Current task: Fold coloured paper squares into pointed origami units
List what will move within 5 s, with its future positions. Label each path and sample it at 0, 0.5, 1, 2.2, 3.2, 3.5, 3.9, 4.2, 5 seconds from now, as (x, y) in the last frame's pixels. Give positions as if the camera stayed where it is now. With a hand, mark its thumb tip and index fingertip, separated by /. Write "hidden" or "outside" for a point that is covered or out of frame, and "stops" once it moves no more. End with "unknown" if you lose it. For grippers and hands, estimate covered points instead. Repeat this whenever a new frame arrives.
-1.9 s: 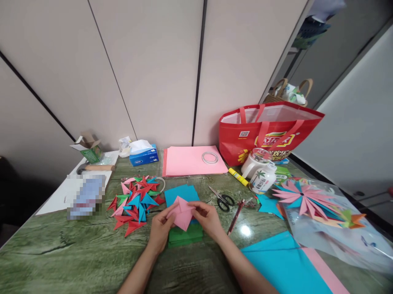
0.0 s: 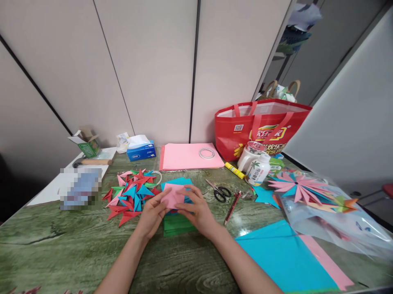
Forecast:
folded pink origami paper: (174, 196) (178, 198) (179, 199) (181, 197) (181, 198) (181, 201) (180, 199) (182, 200) (179, 201)
left hand: (170, 201)/(171, 189) (175, 204)/(178, 194) (177, 205)/(179, 195) (174, 202)/(173, 190) (178, 210)/(178, 197) (178, 210)/(180, 201) (179, 207)/(180, 199) (180, 210)/(180, 201) (175, 205)/(170, 188)
right hand: (179, 211)/(174, 210) (183, 203)/(181, 202) (185, 203)/(186, 197) (184, 203)/(184, 198) (184, 204)/(183, 200) (183, 207)/(182, 202) (184, 205)/(182, 202) (184, 208)/(183, 198) (188, 208)/(182, 195)

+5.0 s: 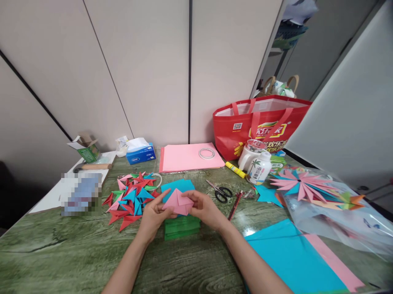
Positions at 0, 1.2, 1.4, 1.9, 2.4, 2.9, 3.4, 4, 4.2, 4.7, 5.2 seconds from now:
folded pink origami paper: (179, 203) (179, 208) (177, 210) (175, 209) (176, 208) (172, 205) (183, 217) stops
left hand: (175, 208)/(170, 190) (181, 208)/(183, 214) (180, 208)/(182, 215) (178, 206)/(181, 211) (181, 208)/(182, 208) (177, 205)/(178, 203) (188, 219)/(187, 222) stops
right hand: (188, 211)/(182, 198) (186, 204)/(186, 204) (185, 210)/(183, 211) (183, 211)/(179, 212) (184, 207)/(178, 204) (182, 214)/(172, 200) (184, 202)/(180, 199) (185, 200)/(182, 200) (187, 199)/(184, 202) (189, 194)/(187, 203) (186, 201)/(187, 203)

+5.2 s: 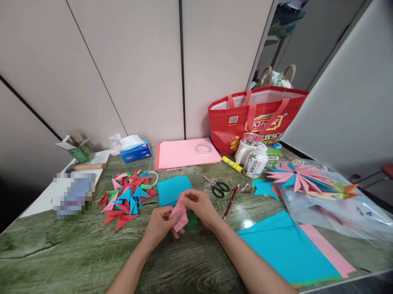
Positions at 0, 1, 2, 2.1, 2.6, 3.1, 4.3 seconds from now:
left hand: (186, 216)/(182, 221) (181, 209)/(184, 215) (183, 215)/(182, 215) (183, 215)/(183, 215) (185, 216)/(185, 216) (188, 217)/(188, 216) (184, 213)/(185, 209)
right hand: (181, 198)/(183, 200) (181, 211)/(177, 196) (181, 211)/(176, 195) (181, 211)/(176, 196) (182, 205)/(182, 193) (184, 195)/(183, 204) (179, 203)/(182, 210)

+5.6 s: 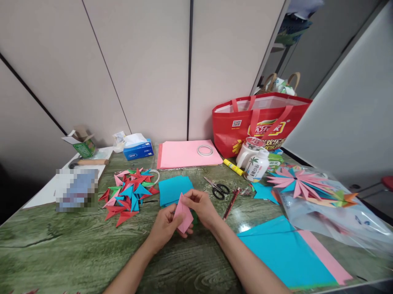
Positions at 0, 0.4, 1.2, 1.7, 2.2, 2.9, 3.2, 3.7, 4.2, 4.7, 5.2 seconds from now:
folded pink origami paper: (183, 214) (186, 218) (174, 204) (175, 204) (179, 200) (177, 207) (177, 208) (178, 209) (178, 210) (175, 194) (175, 195)
left hand: (188, 215)/(188, 213) (189, 217)/(189, 218) (178, 205)/(180, 202) (179, 207)/(179, 208) (178, 205)/(178, 210) (175, 205)/(171, 200) (175, 205)/(174, 201) (175, 204)/(174, 204) (175, 205)/(173, 206) (173, 203)/(168, 196) (175, 204)/(173, 204)
right hand: (182, 200)/(185, 203) (183, 196)/(187, 204) (180, 198)/(179, 200) (182, 198)/(182, 200) (181, 201)/(186, 189) (179, 204)/(179, 199) (179, 204)/(178, 200) (178, 204)/(175, 204) (179, 205)/(174, 206) (179, 204)/(178, 202) (177, 205)/(180, 203)

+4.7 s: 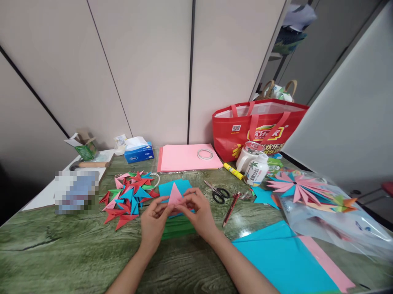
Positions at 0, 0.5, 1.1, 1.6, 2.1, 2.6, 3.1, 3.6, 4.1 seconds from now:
left hand: (173, 205)/(168, 199) (176, 207)/(174, 207) (176, 208)/(170, 205) (177, 209)/(175, 210) (177, 209)/(173, 210) (178, 208)/(170, 206) (175, 208)/(168, 197) (180, 211)/(177, 206) (179, 210)/(176, 204)

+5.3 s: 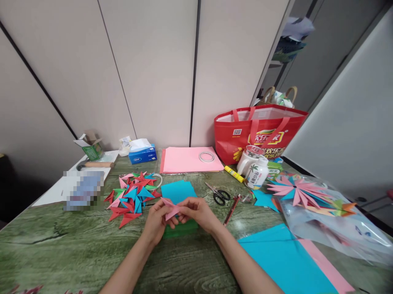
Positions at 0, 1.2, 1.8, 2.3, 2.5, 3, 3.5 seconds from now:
folded pink origami paper: (171, 209) (170, 207) (175, 200) (182, 203) (184, 201) (180, 207) (180, 207)
left hand: (175, 208)/(172, 206) (178, 206)/(176, 213) (175, 203)/(176, 205) (181, 207)/(179, 201) (177, 202)/(178, 206) (178, 204)/(179, 215) (180, 206)/(178, 216)
right hand: (181, 210)/(178, 209) (176, 210)/(179, 214) (180, 203)/(180, 207) (182, 203)/(181, 203) (183, 202)/(183, 203) (180, 207)/(181, 208) (179, 206)/(181, 207)

